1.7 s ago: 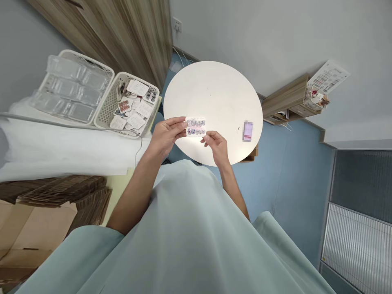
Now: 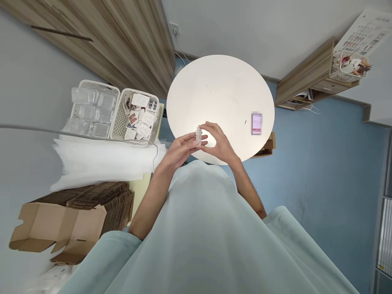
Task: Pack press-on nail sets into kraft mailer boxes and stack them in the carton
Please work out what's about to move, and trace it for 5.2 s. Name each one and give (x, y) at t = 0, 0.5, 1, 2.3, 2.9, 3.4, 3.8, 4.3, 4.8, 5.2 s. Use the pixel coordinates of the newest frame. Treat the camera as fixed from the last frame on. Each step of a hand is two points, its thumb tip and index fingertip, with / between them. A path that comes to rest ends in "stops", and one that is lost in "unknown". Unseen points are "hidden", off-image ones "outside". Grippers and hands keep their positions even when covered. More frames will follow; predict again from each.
card of purple press-on nails: (198, 136) (205, 136) (197, 144) (188, 142) stops
clear hinged plastic case: hidden hidden hidden hidden hidden (73, 109) (81, 108) (162, 129) (197, 135) (207, 139)
left hand: (201, 141)/(204, 134) (219, 143)/(206, 130) (195, 141)/(191, 142) (137, 139)/(140, 136) (98, 109)/(83, 104) (86, 103)/(80, 103) (105, 108)/(85, 103) (169, 133)/(158, 119) (190, 134)/(193, 125) (205, 137)/(207, 128)
right hand: (197, 145)/(195, 127) (214, 139)/(212, 143) (206, 140)/(206, 144) (171, 143)/(170, 124) (140, 136)/(135, 114) (138, 133)/(133, 113) (141, 134)/(141, 116) (163, 136)/(170, 129) (203, 137)/(206, 136) (213, 141)/(212, 141)

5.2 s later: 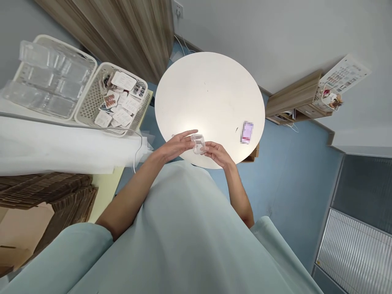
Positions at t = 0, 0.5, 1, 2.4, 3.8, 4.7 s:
card of purple press-on nails: (175, 140) (175, 140) (175, 140) hidden (183, 139) (205, 142)
clear hinged plastic case: (198, 144) (196, 140) (191, 149) (191, 148) (156, 145) (202, 141)
left hand: (198, 143)/(200, 131) (200, 145)/(198, 129) (193, 155)/(193, 139) (187, 152)/(185, 133) (149, 147)/(145, 134) (197, 146)/(196, 130)
right hand: (204, 147)/(202, 145) (196, 150)/(200, 137) (188, 157)/(190, 143) (197, 142)/(197, 142) (189, 141)/(189, 138) (207, 144)/(211, 140)

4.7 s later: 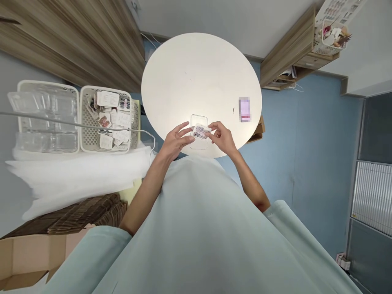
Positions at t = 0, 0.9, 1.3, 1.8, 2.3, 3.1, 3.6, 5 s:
card of purple press-on nails: (201, 131) (195, 144) (194, 150) (192, 145) (192, 143) (184, 141) (174, 140) hidden
clear hinged plastic case: (199, 132) (194, 138) (193, 143) (190, 142) (192, 143) (184, 141) (173, 140) hidden
left hand: (195, 138)/(190, 123) (190, 142)/(186, 126) (189, 147)/(186, 132) (183, 140)/(182, 130) (184, 139)/(183, 128) (181, 143)/(179, 138) (174, 143)/(170, 141) (136, 168)/(138, 165)
right hand: (205, 133)/(207, 128) (200, 135)/(201, 132) (201, 121)/(201, 127) (200, 129)/(201, 128) (200, 148)/(201, 143) (189, 142)/(195, 148) (178, 142)/(184, 147) (157, 150)/(157, 150)

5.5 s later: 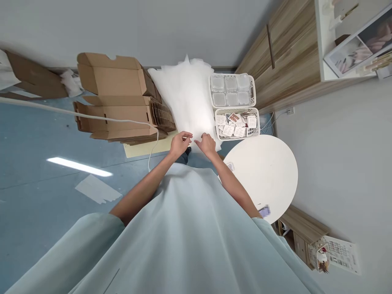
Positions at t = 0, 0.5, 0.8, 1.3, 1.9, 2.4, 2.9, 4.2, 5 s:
white foam wrapping sheet: hidden (196, 124) (198, 123) (202, 121) (197, 120) (227, 130) (261, 175) (259, 197) (256, 194)
left hand: (189, 139)/(192, 136) (190, 135)/(193, 132) (192, 131)/(194, 128) (201, 118)/(190, 109) (190, 112)/(191, 112) (228, 137)/(230, 138) (256, 178)/(253, 163) (263, 202)/(258, 197) (260, 197)/(254, 192)
right hand: (196, 140)/(201, 138) (204, 135)/(208, 131) (208, 132)/(207, 133) (212, 127)/(211, 130) (205, 134)/(205, 136) (234, 129)/(232, 128) (262, 183)/(257, 182) (258, 193)/(256, 192) (258, 194)/(254, 193)

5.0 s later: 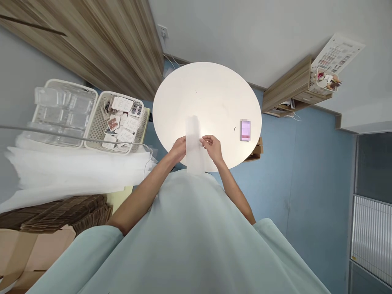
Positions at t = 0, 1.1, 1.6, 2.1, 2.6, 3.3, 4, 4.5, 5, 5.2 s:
white foam wrapping sheet: (194, 144) (198, 149) (193, 155) (193, 155) (194, 155) (201, 142) (203, 143) stops
left hand: (200, 140)/(199, 140) (200, 146)/(196, 140) (200, 147)/(196, 139) (197, 146)/(196, 141) (197, 147)/(193, 146) (185, 134)/(183, 136) (191, 146)/(186, 147) (193, 143)/(190, 145) (188, 147)/(182, 144) (183, 155)/(180, 147)
right hand: (200, 138)/(202, 140) (195, 144)/(196, 145) (196, 141)/(197, 144) (194, 144)/(195, 143) (195, 145)/(195, 143) (218, 142)/(219, 143) (215, 139)/(217, 140) (214, 147)/(218, 151) (215, 145)/(219, 148) (216, 145)/(220, 146)

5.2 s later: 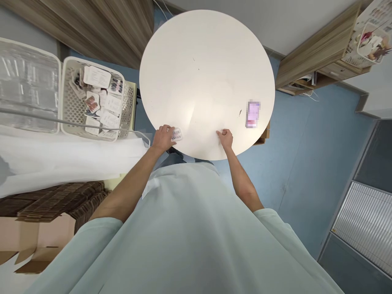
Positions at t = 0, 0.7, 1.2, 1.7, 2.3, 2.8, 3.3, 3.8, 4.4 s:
card of purple press-on nails: (176, 134) (203, 136) (204, 138) (198, 138) hidden hidden hidden hidden hidden
clear hinged plastic case: (176, 134) (203, 136) (204, 138) (198, 138) hidden hidden hidden hidden hidden
left hand: (180, 142)/(176, 132) (197, 143)/(203, 132) (198, 143)/(204, 132) (196, 134)/(196, 132) (195, 137)/(196, 139) (195, 136)/(194, 138) (201, 144)/(205, 136) (199, 148)/(206, 137) (199, 146)/(201, 138)
right hand: (217, 131)/(221, 132) (222, 142)/(223, 138) (221, 146)/(221, 146) (201, 143)/(200, 146) (199, 144)/(199, 145) (205, 140)/(206, 140) (205, 140)/(206, 140) (207, 139)/(207, 141) (208, 144)/(205, 137)

